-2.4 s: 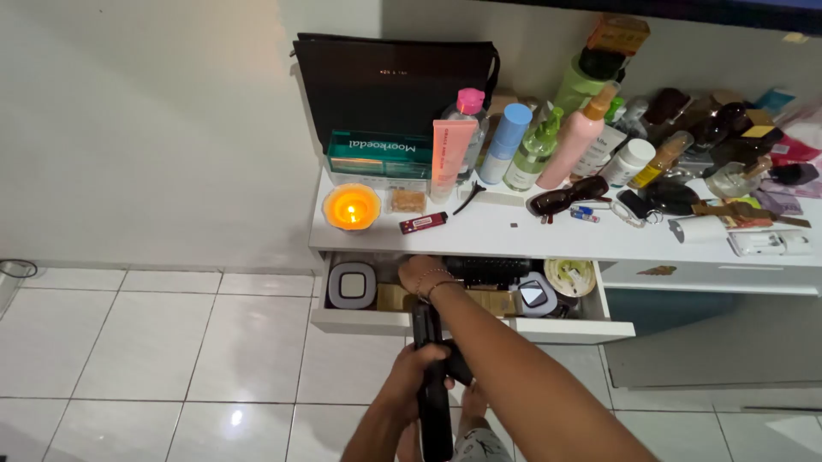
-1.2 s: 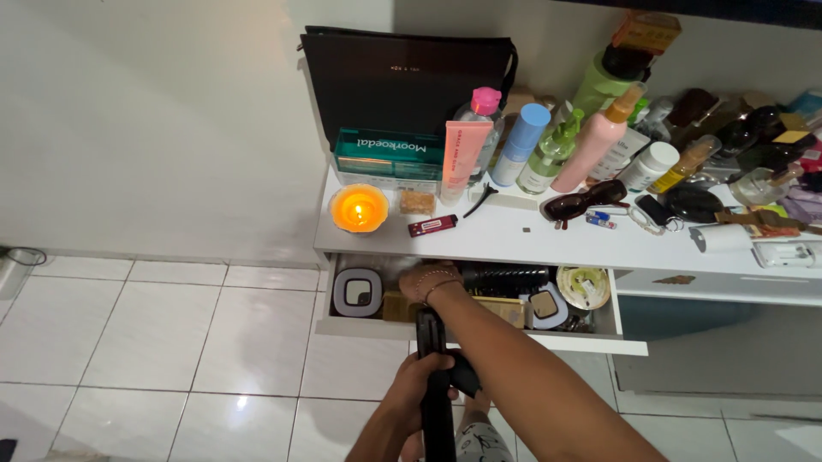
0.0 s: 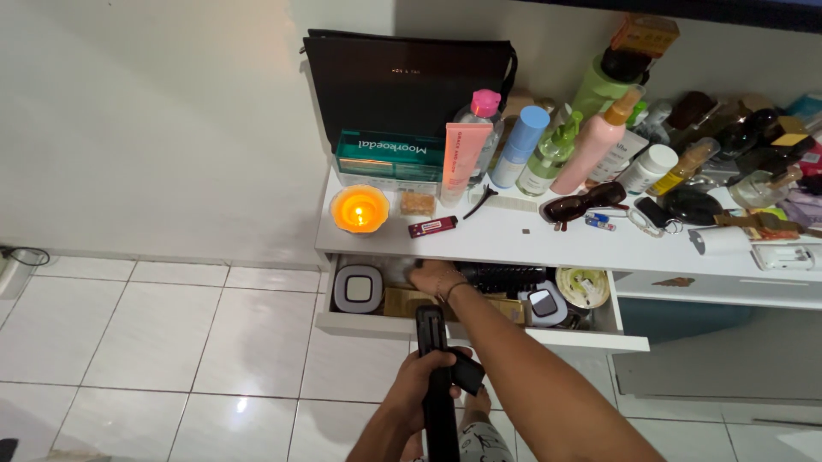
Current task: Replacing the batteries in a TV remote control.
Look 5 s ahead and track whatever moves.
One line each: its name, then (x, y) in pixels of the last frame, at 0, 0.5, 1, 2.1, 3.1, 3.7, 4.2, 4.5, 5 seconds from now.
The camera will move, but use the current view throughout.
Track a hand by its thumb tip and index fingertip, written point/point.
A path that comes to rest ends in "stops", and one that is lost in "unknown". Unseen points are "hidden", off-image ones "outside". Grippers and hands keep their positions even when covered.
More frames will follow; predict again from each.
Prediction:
black round hairbrush: (501, 277) (501, 277) (501, 277) (501, 277) (501, 277) (492, 269) (472, 267) (477, 271) (477, 271)
right hand: (411, 273)/(420, 272) (404, 270)/(418, 279) (403, 269)/(416, 277) (516, 308)/(497, 284) (540, 292)/(538, 271) (486, 295)/(495, 274) (488, 296)/(493, 278) (542, 271)/(538, 269) (536, 271)/(536, 260)

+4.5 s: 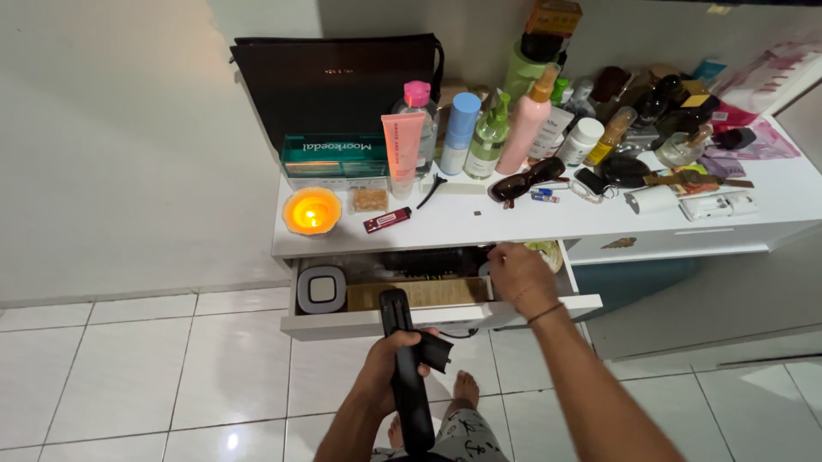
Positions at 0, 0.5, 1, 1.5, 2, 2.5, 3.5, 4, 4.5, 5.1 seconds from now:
black TV remote control: (407, 371) (408, 371) (408, 371) (407, 371) (406, 370) (407, 372) (412, 357) (428, 326) (425, 346) (445, 368)
black battery cover: (435, 352) (437, 352) (435, 350) (435, 350) (434, 350) (433, 350) (439, 337) (455, 312) (453, 333) (482, 359)
white drawer: (441, 317) (441, 317) (441, 317) (441, 317) (441, 317) (441, 317) (439, 302) (431, 261) (438, 261) (438, 261)
black AAA battery: hidden hidden hidden hidden (493, 269) (480, 287) (473, 302) (492, 306) (480, 306) (493, 322)
black AAA battery: hidden hidden hidden hidden (491, 293) (475, 301) (477, 308) (497, 312) (497, 294) (514, 321)
left hand: (415, 336)/(433, 334) (417, 335)/(435, 333) (415, 335)/(435, 333) (415, 334)/(433, 333) (413, 335)/(432, 332) (411, 334)/(429, 332) (418, 322)/(434, 323) (437, 299)/(448, 295) (436, 311)/(446, 313) (430, 304)/(470, 299)
right hand: (494, 256)/(491, 256) (491, 258)/(490, 247) (482, 265)/(491, 255) (494, 269)/(488, 257) (505, 263)/(483, 258) (494, 269)/(465, 262) (488, 294)/(470, 279) (501, 302)/(490, 285) (493, 298)/(481, 279) (502, 326)/(491, 308)

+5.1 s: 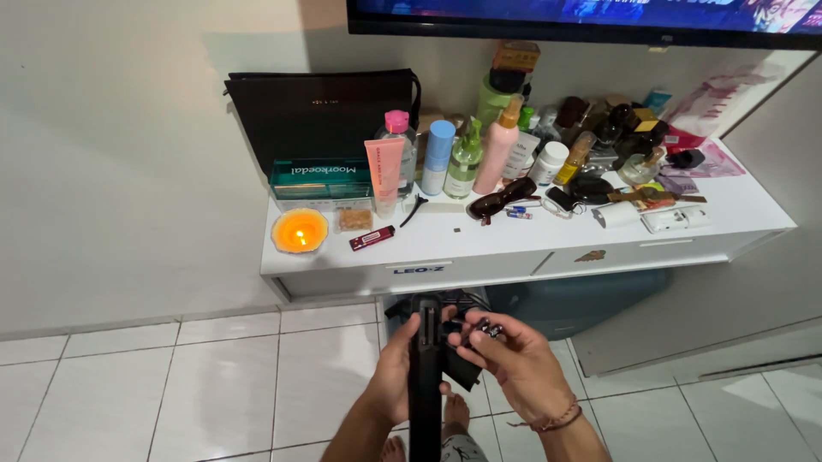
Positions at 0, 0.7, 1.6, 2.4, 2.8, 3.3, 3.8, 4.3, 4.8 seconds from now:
black TV remote control: (426, 379) (437, 373) (437, 364) (438, 362) (437, 367) (440, 376) (442, 387) stops
black battery cover: (462, 368) (472, 370) hidden hidden hidden hidden (476, 386) stops
black AAA battery: (471, 331) (464, 324) (450, 332) (453, 321) (452, 320) (456, 318) (464, 326) (447, 333) (447, 328)
black AAA battery: (491, 330) (495, 337) (480, 337) (490, 342) (492, 339) (493, 335) (495, 332) (509, 333) (500, 320)
left hand: (411, 316)/(449, 311) (423, 307)/(464, 307) (427, 298)/(460, 299) (427, 301)/(465, 295) (430, 301)/(464, 300) (437, 308)/(473, 327) (449, 322)/(476, 349) (423, 316)/(472, 321) (445, 336)/(473, 344)
right hand: (480, 335)/(469, 318) (467, 334)/(464, 321) (456, 343)/(456, 319) (458, 340)/(455, 321) (450, 348)/(451, 318) (455, 341)/(455, 318) (460, 343)/(467, 317) (513, 332)/(490, 300) (498, 328)/(495, 305)

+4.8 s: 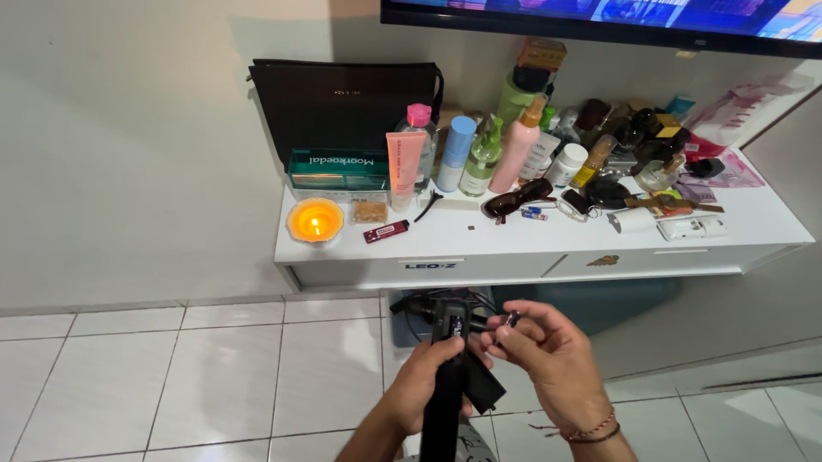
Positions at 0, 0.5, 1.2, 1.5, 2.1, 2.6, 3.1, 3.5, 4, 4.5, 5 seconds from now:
black AAA battery: (456, 329) (456, 330) (454, 331) (459, 335) (454, 338) (452, 333) (450, 333) (454, 336) (460, 344) (459, 345) hidden
black AAA battery: (510, 322) (495, 325) (491, 327) (491, 329) (471, 330) (501, 321) (496, 326) (505, 332) (506, 337) (465, 334) (457, 322)
left hand: (454, 336)/(482, 345) (462, 337)/(481, 344) (453, 331)/(474, 349) (461, 341)/(477, 356) (424, 317)/(468, 350) (426, 317)/(470, 349) (422, 315)/(468, 344) (425, 318)/(470, 346) stops
right hand: (509, 330)/(505, 307) (493, 339)/(491, 306) (502, 327)/(493, 302) (500, 330)/(493, 309) (488, 333)/(479, 326) (515, 316)/(499, 333) (512, 331)/(494, 299) (521, 333)/(509, 306) (519, 345)/(512, 311) (479, 348)/(475, 332) (452, 332)/(452, 312)

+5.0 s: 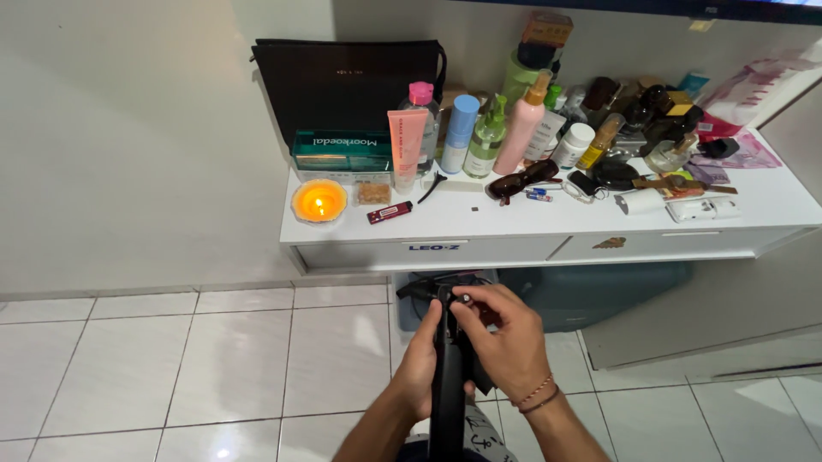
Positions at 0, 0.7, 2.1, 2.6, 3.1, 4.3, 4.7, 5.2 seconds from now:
black TV remote control: (448, 376) (450, 377) (447, 372) (447, 375) (458, 372) (475, 344) (460, 326) (527, 443)
black battery cover: (482, 375) (476, 382) (458, 300) (457, 314) (471, 310) (507, 332) hidden hidden
black AAA battery: (462, 300) (454, 319) hidden hidden hidden hidden hidden hidden
left hand: (432, 300)/(480, 319) (437, 307)/(478, 338) (429, 298)/(472, 331) (427, 302)/(479, 317) (466, 323)/(491, 336) (496, 357)/(490, 323) (460, 311)/(483, 305) (524, 435)/(562, 399)
right hand: (457, 310)/(457, 291) (451, 328)/(456, 305) (469, 302)/(465, 274) (467, 314)/(467, 286) (474, 306)/(464, 286) (523, 342)/(503, 319) (479, 420)/(470, 404) (540, 421)/(537, 438)

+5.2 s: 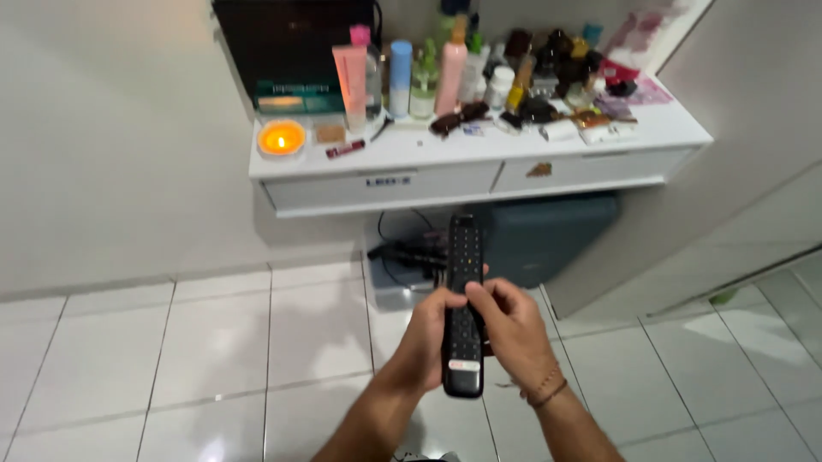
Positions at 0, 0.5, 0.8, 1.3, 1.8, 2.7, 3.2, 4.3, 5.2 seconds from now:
black TV remote control: (465, 308) (501, 428) outside (619, 346) (600, 450) (721, 290) (688, 317) outside outside
left hand: (459, 296)/(489, 272) (497, 411)/(521, 428) (510, 456)/outside (647, 353)/(696, 393) outside (801, 270)/outside (694, 273)/(777, 355) (504, 179)/(595, 179) (484, 337)/(610, 330)
right hand: (473, 289)/(475, 308) (535, 343)/(492, 349) (525, 356)/(477, 369) (640, 190)/(560, 219) (639, 271)/(555, 288) (782, 80)/(681, 116) (777, 119)/(672, 147) outside outside

